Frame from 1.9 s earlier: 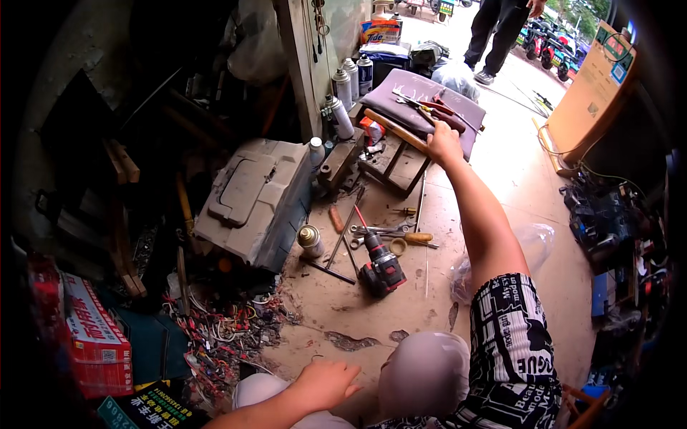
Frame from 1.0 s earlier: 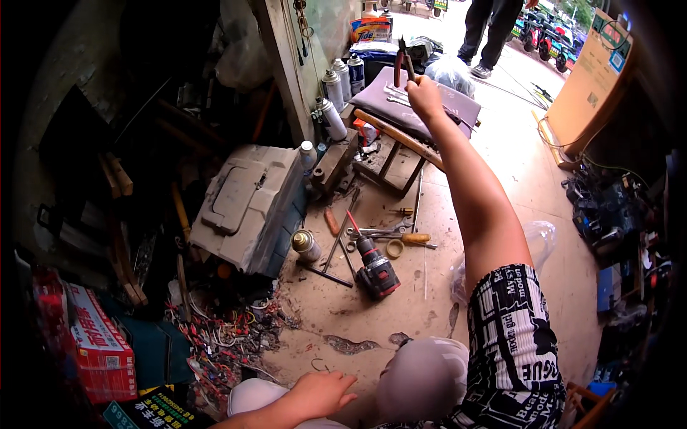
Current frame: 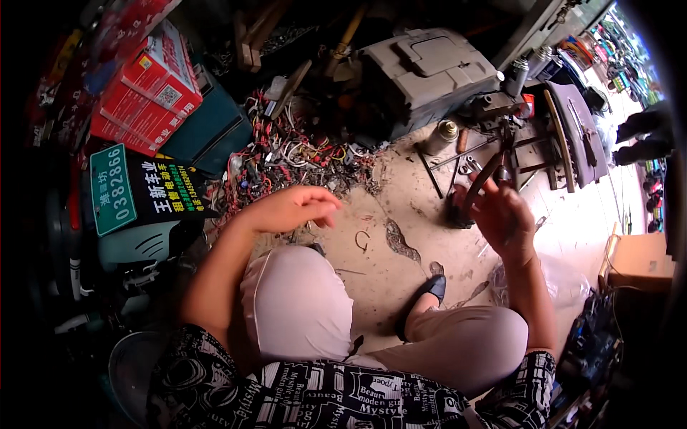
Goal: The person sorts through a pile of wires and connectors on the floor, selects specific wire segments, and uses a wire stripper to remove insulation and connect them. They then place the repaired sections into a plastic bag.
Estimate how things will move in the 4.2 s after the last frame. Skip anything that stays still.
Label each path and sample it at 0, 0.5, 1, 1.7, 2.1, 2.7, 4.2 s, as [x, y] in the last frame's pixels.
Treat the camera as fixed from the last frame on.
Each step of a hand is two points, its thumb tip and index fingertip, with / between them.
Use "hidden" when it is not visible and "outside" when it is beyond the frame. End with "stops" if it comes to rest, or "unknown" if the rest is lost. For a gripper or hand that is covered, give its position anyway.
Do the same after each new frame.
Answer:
red-handled pliers: [496, 166] [426, 254] [435, 284] [439, 280] [435, 282] [430, 267] [437, 268]
short thick black wire: hidden hidden hidden [346, 197] [353, 195] [360, 195] [366, 284]
left hand: [331, 210]/[341, 210] [320, 234]/[318, 231] [320, 220]/[325, 204] [341, 193]/[344, 183] [343, 187]/[350, 184] [355, 200]/[363, 191] [351, 204]/[359, 202]
right hand: [516, 191]/[495, 193] [426, 267]/[428, 279] [434, 296]/[441, 303] [434, 292]/[441, 298] [430, 291]/[436, 299] [425, 279]/[426, 288] [432, 284]/[432, 287]

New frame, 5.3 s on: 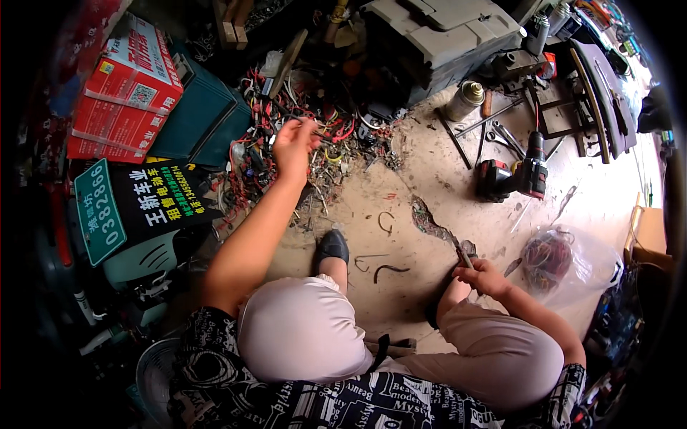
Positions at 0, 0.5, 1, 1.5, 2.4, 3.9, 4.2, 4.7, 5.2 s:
red-handled pliers: [466, 260] [462, 263] [465, 251] [471, 255] [468, 267] [473, 265] [476, 262] [478, 268] [479, 269]
long red wire with dark end: [335, 137] [370, 150] [403, 237] [418, 276] stops
short curved yellow wire: hidden hidden hidden [342, 166] [367, 167] [400, 259] stops
left hand: [309, 122]/[309, 121] [306, 142]/[311, 139] [368, 211]/[373, 209] [329, 175]/[335, 165] [364, 164]/[370, 160] [347, 193]/[345, 194] [345, 153]/[346, 136] [336, 161]/[342, 152] [354, 136]/[353, 122]
right hand: [458, 273]/[458, 276] [457, 275]/[450, 276] [462, 272]/[457, 271] [469, 276]/[464, 274] [457, 278]/[456, 282] [465, 281]/[465, 266] [472, 280]/[471, 273] stops

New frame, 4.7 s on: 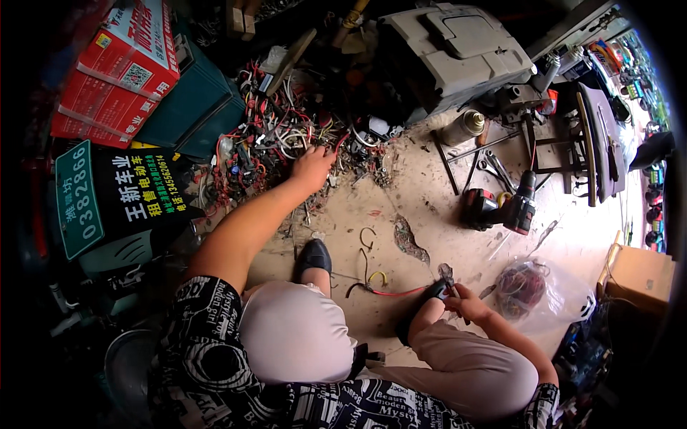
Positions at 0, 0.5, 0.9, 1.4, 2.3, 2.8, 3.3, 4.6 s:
dark plastic housing: [377, 125] [377, 125] [371, 127] [353, 110] [382, 95] hidden hidden hidden
curved thick white cable: [363, 140] [363, 140] [363, 140] [363, 140] [363, 140] [370, 170] hidden [335, 142]
left hand: [324, 170]/[331, 162] [346, 148]/[347, 134] [359, 128]/[358, 125] [325, 124]/[329, 132] [375, 102]/[377, 92] [361, 159]/[369, 140] [318, 169]/[334, 156] [322, 177]/[322, 173]

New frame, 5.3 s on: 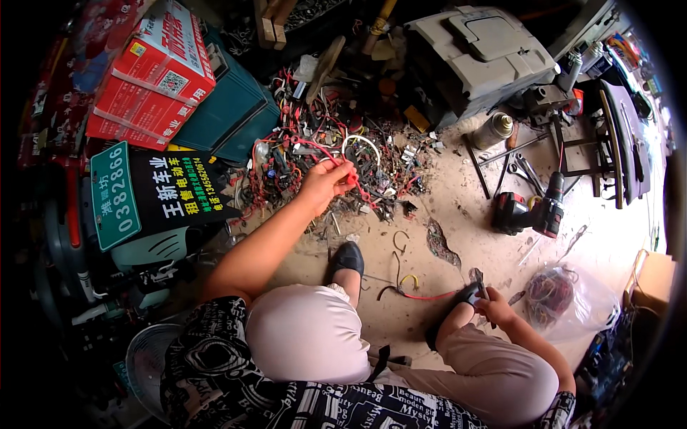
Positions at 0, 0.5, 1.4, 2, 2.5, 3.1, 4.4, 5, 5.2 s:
red wire with red connector: [337, 162] [318, 160] [260, 185] stops
small black connector with wire: hidden hidden hidden [372, 190] [370, 174] [382, 237] [378, 253] stops
white wire with red connector: [331, 162] [331, 162] [331, 162] [331, 162] [331, 162] [331, 162] [344, 157] [359, 200] [377, 234]
left hand: [348, 164]/[350, 166] [329, 160]/[334, 162] [323, 178]/[318, 176] [368, 192]/[370, 187] [367, 169]/[370, 168] [385, 234]/[383, 234] [329, 151]/[336, 159] [357, 187]/[360, 195] [378, 235]/[378, 241]
right hand: [477, 301]/[476, 295] [474, 301]/[473, 295] [466, 315]/[463, 306] [467, 314]/[465, 306] [467, 313]/[465, 305] [470, 313]/[468, 305] [472, 308]/[470, 300] [475, 309]/[473, 302] [477, 307]/[475, 300]

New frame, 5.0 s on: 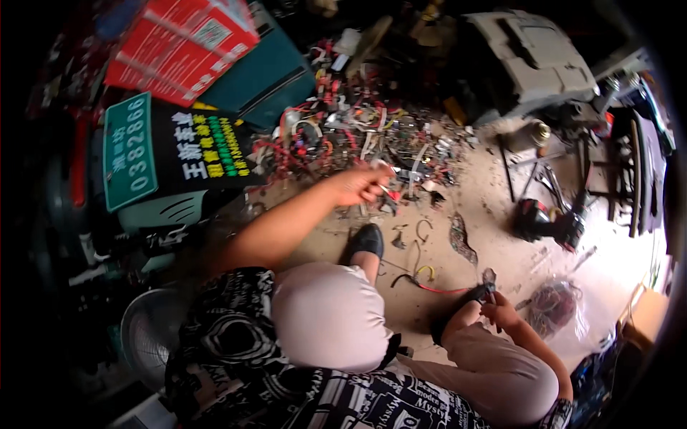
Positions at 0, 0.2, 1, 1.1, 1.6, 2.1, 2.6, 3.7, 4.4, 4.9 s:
red-handled pliers: [491, 296] [491, 295] [492, 299] [494, 299] [494, 297] [496, 298] [526, 301] [523, 310] [514, 309] [513, 306]
white wire with red connector: [388, 183] [400, 220] [363, 210] [346, 198] [325, 199] [311, 204] [284, 199] [340, 168] [354, 188] [354, 188]
flat black rectangular plastic cover: [332, 187] [332, 187] [332, 187] [326, 183] [327, 218] [316, 212] stops
left hand: [387, 170]/[389, 178] [402, 221]/[401, 227] [359, 203]/[360, 195] [342, 192]/[339, 181] [322, 191]/[323, 192] [306, 189]/[303, 189] [291, 180]/[292, 170] [292, 167]/[292, 166] [347, 202]/[348, 195] [295, 195]/[298, 178]
right hand: [483, 308]/[482, 301] [485, 306]/[484, 299] [487, 307]/[486, 299] [488, 307]/[486, 299] [488, 306]/[487, 301] [490, 306]/[490, 300] [521, 311]/[520, 303] [516, 322]/[515, 314] [508, 322]/[506, 314] [506, 318]/[507, 312]

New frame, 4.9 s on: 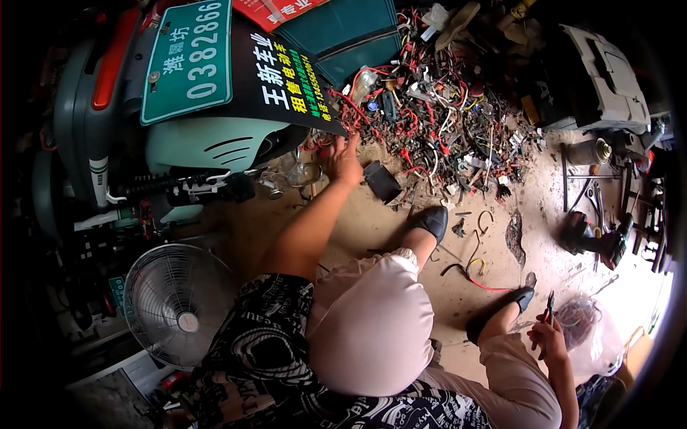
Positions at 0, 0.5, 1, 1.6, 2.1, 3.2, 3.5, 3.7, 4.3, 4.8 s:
flat black rectangular plastic cover: [381, 182] [381, 182] [384, 201] [381, 207] stops
tangled red wires with ring terminals: hidden [346, 115] [356, 146] [355, 149] [362, 160] stops
left hand: [350, 160]/[356, 143] [331, 150]/[336, 136] [359, 183]/[362, 177] [325, 157]/[326, 147] [361, 135]/[361, 129] [362, 142]/[368, 139] [340, 138]/[340, 139] [326, 180]/[325, 182] [331, 191]/[325, 183] [348, 204]/[348, 201]

